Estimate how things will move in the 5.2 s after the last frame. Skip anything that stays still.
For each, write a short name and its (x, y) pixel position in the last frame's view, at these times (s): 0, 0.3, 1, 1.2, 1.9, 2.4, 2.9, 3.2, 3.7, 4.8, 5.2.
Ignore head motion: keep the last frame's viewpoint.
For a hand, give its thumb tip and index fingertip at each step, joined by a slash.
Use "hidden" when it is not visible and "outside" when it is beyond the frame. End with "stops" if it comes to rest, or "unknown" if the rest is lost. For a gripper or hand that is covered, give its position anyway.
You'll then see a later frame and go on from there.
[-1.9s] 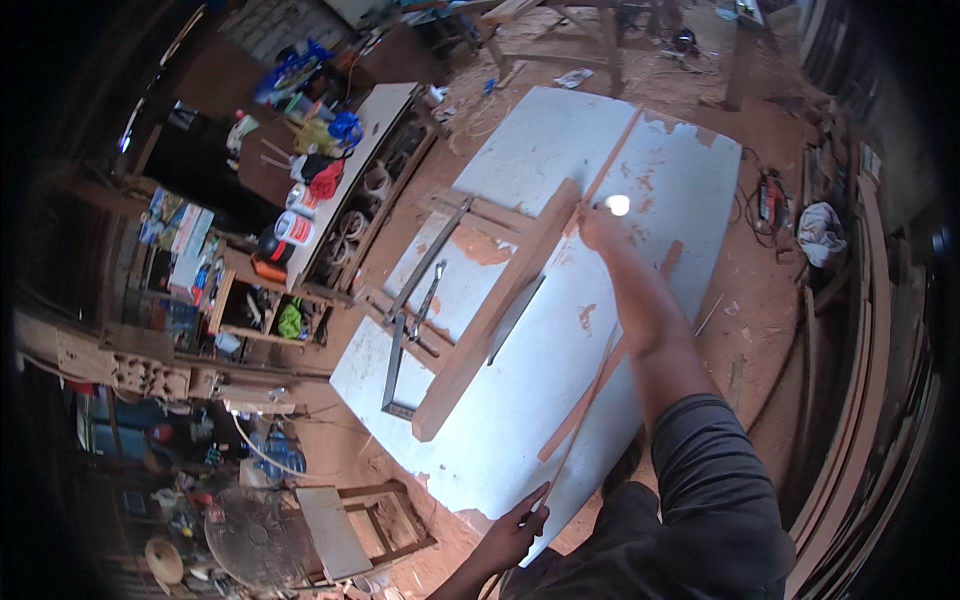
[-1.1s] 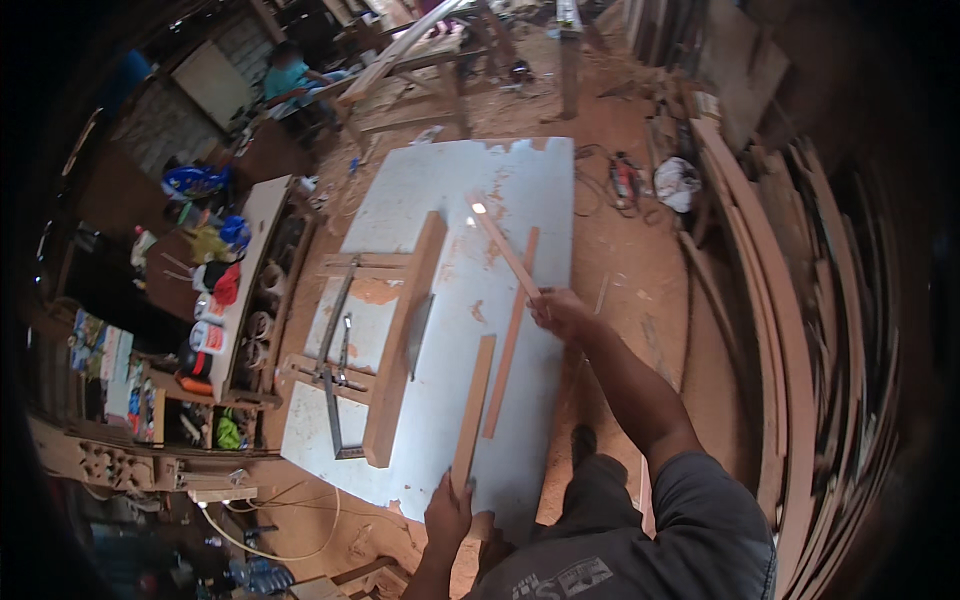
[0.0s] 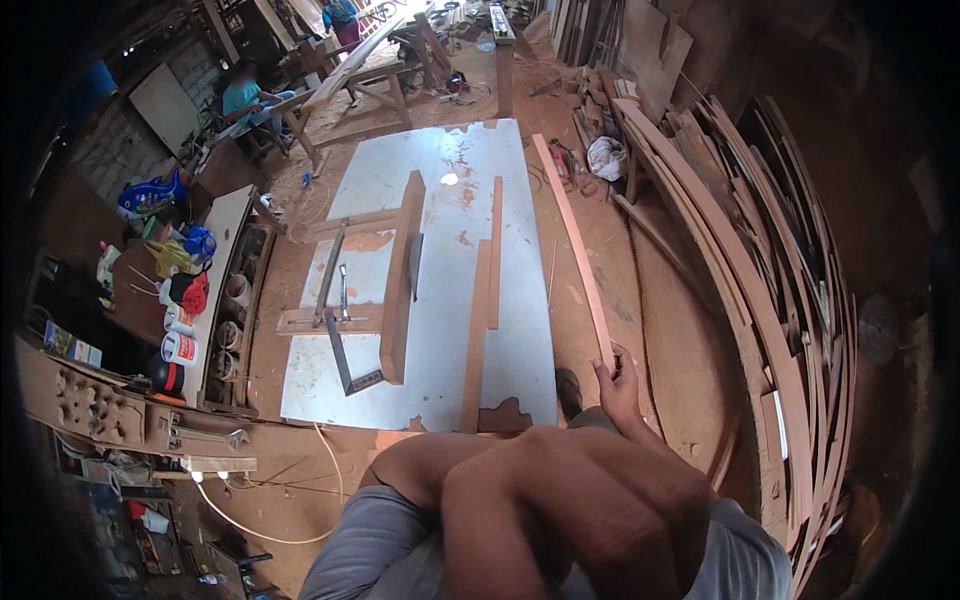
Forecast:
short reddish wooden strip: (578, 247) (561, 257) (507, 242) (448, 240) (361, 312) (364, 333) stops
short reddish wooden strip: (497, 252) (497, 252) (497, 252) (497, 252) (498, 248) (459, 290) (435, 324) (425, 334) (412, 352) (427, 399) (410, 402)
left hand: outside outside (528, 335)/(527, 328) (470, 341)/(470, 338) (362, 379)/(343, 371) (473, 394)/(462, 385) (435, 464)/(423, 444) (423, 474)/(403, 456) (412, 484)/(397, 472) (432, 492)/(420, 479) (418, 484)/(408, 475)
right hand: (598, 363)/(607, 346) (585, 360)/(591, 345) (541, 351)/(533, 339) (524, 356)/(519, 348) (485, 314)/(494, 318) (476, 433)/(472, 415) (439, 278)/(420, 288) (432, 291)/(412, 289) (419, 312)/(400, 305) (424, 372)/(433, 354) (414, 391)/(418, 368)

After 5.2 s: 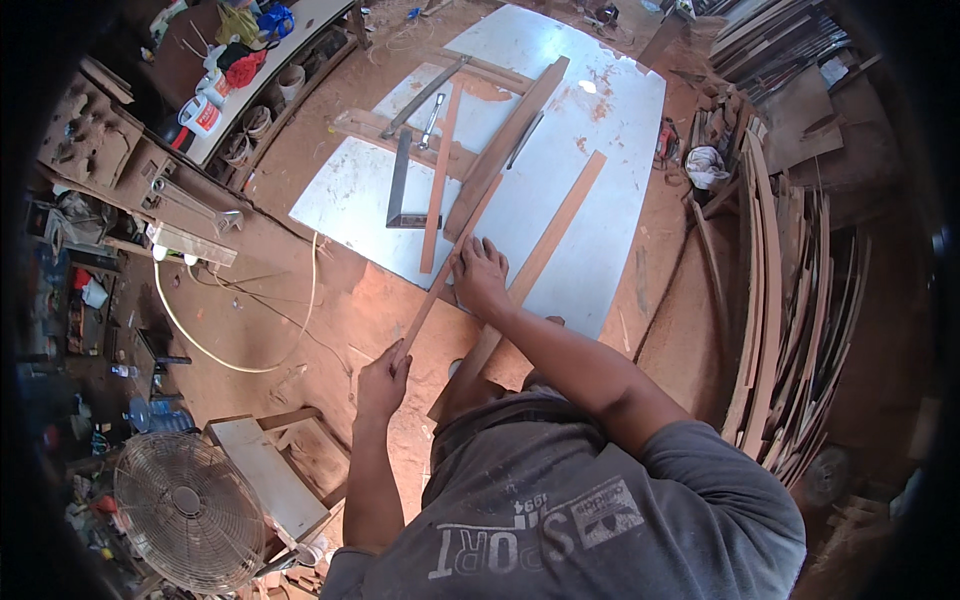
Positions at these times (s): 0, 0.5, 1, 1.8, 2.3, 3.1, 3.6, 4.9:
short reddish wooden strip: (449, 265) (447, 256) (458, 240) (478, 210) (496, 196) (495, 209) (506, 186) (520, 154)
long brown wooden slat: (521, 288) (521, 288) (521, 288) (521, 288) (521, 288) (521, 288) (521, 288) (530, 269)
left hand: (409, 358)/(400, 342) (415, 345)/(407, 327) (412, 338)/(419, 312) (421, 316)/(429, 290) (431, 271)/(416, 261) (416, 314)/(414, 340) (430, 283)/(430, 304) (472, 367)/(458, 332)
right hand: (457, 256)/(471, 236) (468, 250)/(478, 225) (470, 240)/(483, 216) (467, 238)/(481, 217) (453, 249)/(472, 229) (464, 236)/(479, 215) (450, 264)/(461, 239) (457, 247)/(474, 222)

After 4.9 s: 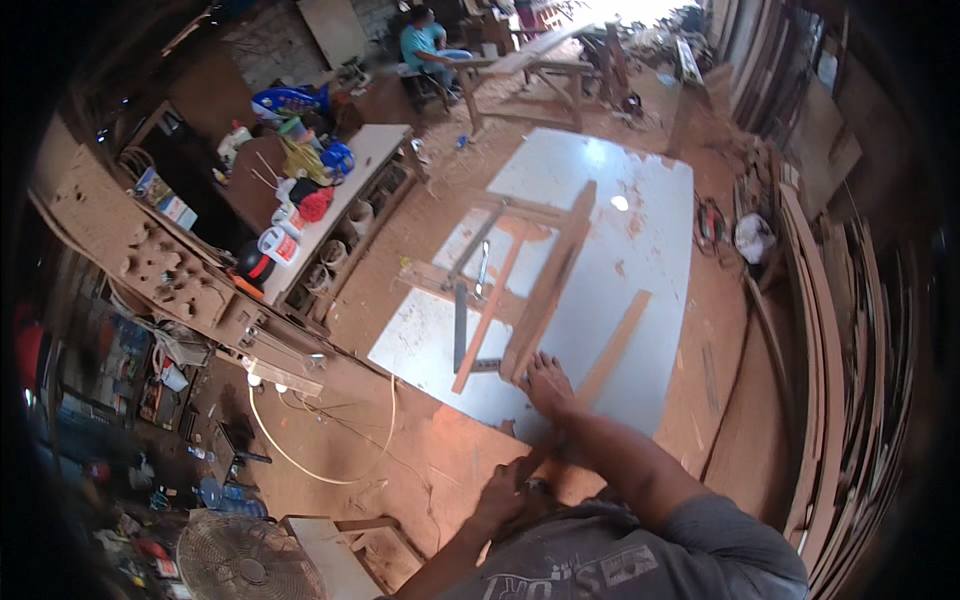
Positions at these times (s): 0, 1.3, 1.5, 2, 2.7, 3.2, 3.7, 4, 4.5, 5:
short reddish wooden strip: (555, 300) (595, 184) stops
long brown wooden slat: (582, 397) (483, 421) (483, 420) (493, 409) (492, 418) (482, 409) (476, 378) (498, 314) (596, 357) (656, 371)
thin wooden offcut: hidden hidden hidden hidden hidden hidden hidden (612, 249) (612, 249) (651, 298)
left hand: (532, 487)/(520, 457) (387, 569)/(396, 563) (388, 568)/(395, 557) (408, 559)/(412, 548) (449, 537)/(451, 522) (448, 509)/(452, 493) (454, 418)/(460, 408) (497, 326)/(501, 327) (623, 368)/(607, 373) (660, 419)/(646, 418)
right hand: (517, 383)/(532, 358) (531, 360)/(537, 339) (530, 361)/(536, 339) (524, 370)/(534, 346) (500, 381)/(506, 387) (502, 355)/(505, 365) (543, 460)/(539, 468) (600, 463)/(589, 479) (663, 291)/(678, 292) (683, 274)/(684, 289)

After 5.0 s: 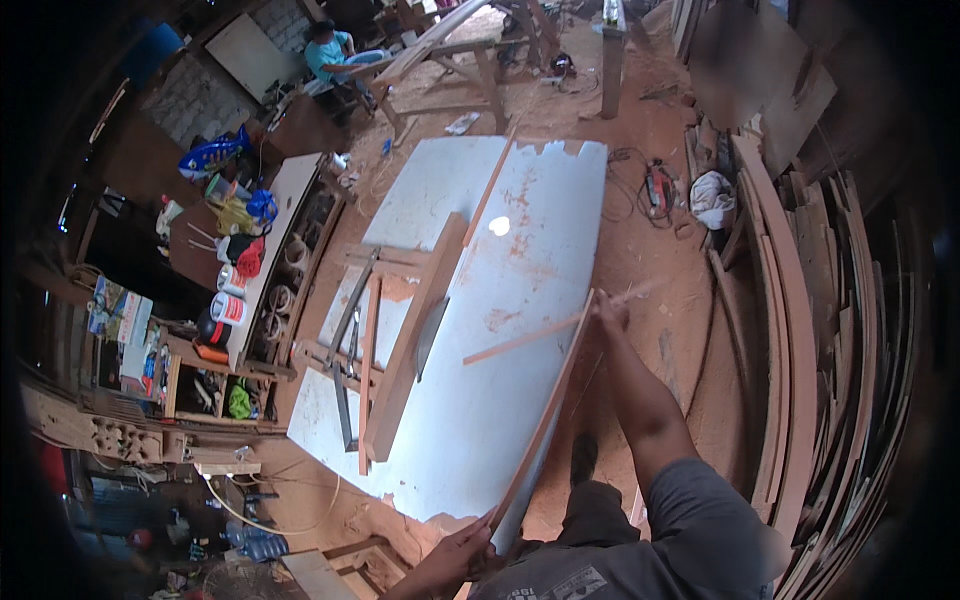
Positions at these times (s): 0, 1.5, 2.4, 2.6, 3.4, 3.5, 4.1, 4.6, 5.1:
short reddish wooden strip: (489, 186) (489, 186) (503, 197) (512, 234) (390, 351) (395, 348) (392, 338) stops
long brown wooden slat: (540, 435) (541, 400) (541, 400) (541, 400) (541, 400) (541, 400) (541, 400) (541, 400) (695, 450)
left hand: (487, 530)/(493, 514) (532, 322)/(520, 300) (507, 259)/(500, 258) (514, 281)/(518, 292) (382, 406)/(371, 397) (385, 405)/(377, 396) (368, 366)/(366, 354) (385, 520)/(384, 520) (428, 555)/(427, 552)
right hand: (599, 289)/(607, 301) (670, 529)/(663, 529) (665, 536)/(663, 536) (658, 527)/(656, 527) (619, 566)/(615, 568) (618, 568)/(615, 569) (615, 531)/(623, 529) (482, 470)/(547, 456) (646, 549)/(666, 540)

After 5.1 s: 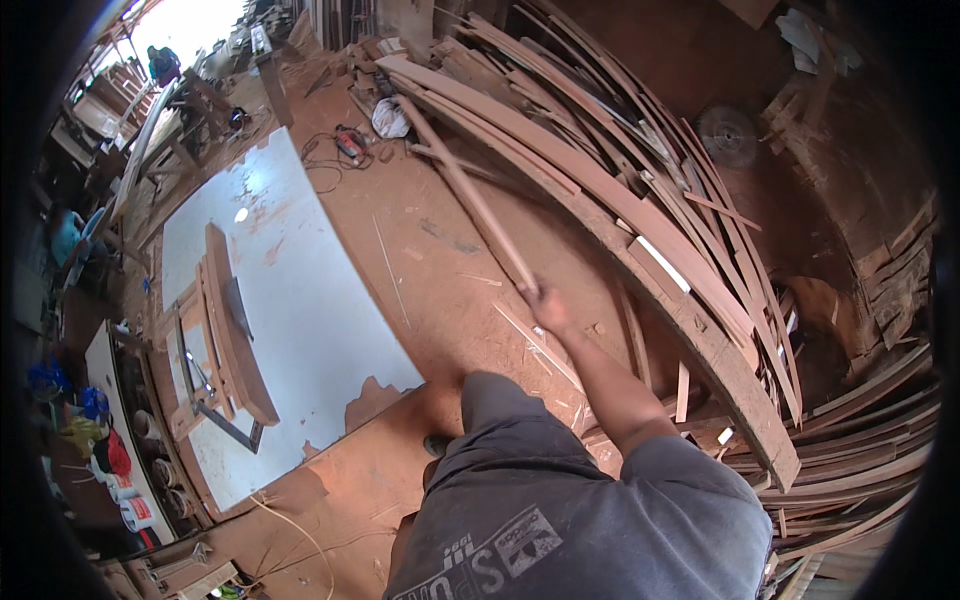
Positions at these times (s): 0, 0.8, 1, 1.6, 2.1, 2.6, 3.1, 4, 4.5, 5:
silver wrench: (197, 372) (197, 372) (197, 372) (197, 372) (197, 372) (197, 372) (196, 370) (193, 420) (190, 438) (206, 386)
white power plug with cord: outside outside outside outside (147, 563) stops
left hand: (424, 510)/(422, 510) (344, 513)/(356, 519) (256, 568)/(257, 576) outside (179, 593)/(174, 598) (236, 469)/(232, 474) (231, 441)/(220, 456) (240, 446)/(221, 459) (251, 453)/(227, 461) (238, 446)/(222, 458)
right hand: (521, 286)/(533, 276) (630, 252)/(640, 240) (569, 275)/(573, 263) (505, 316)/(513, 310) (452, 267)/(459, 257) (242, 424)/(245, 419) (209, 381)/(213, 368) (208, 416)/(214, 424) (196, 436)/(200, 446) (215, 375)/(224, 378)

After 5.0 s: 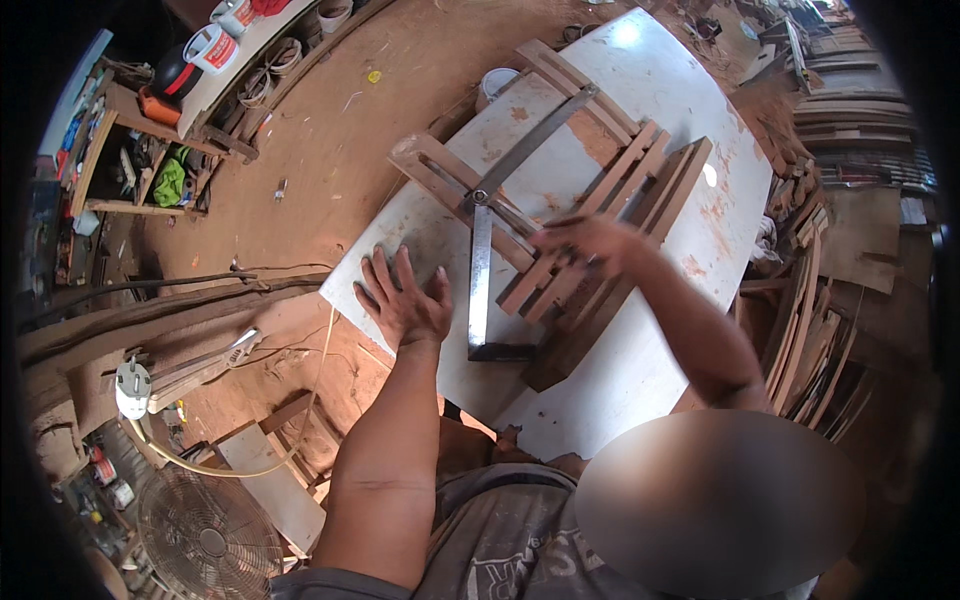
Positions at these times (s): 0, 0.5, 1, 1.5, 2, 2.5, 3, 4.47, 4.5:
silver wrench: (528, 228) (519, 223) (511, 217) (555, 98) (554, 104) (617, 78) (606, 126) (556, 49) (553, 48)
left hand: (437, 275)/(401, 248) (430, 275)/(398, 249) (433, 254)/(394, 238) (429, 253)/(386, 241) (428, 255)/(387, 241) stops
right hand: (541, 227)/(535, 235) (357, 239)/(370, 240) (515, 237)/(509, 227) (562, 86)/(551, 89) (564, 93)/(554, 94) (612, 73)/(616, 66) (581, 143)/(595, 149) (529, 34)/(524, 52) (519, 46)/(514, 61)

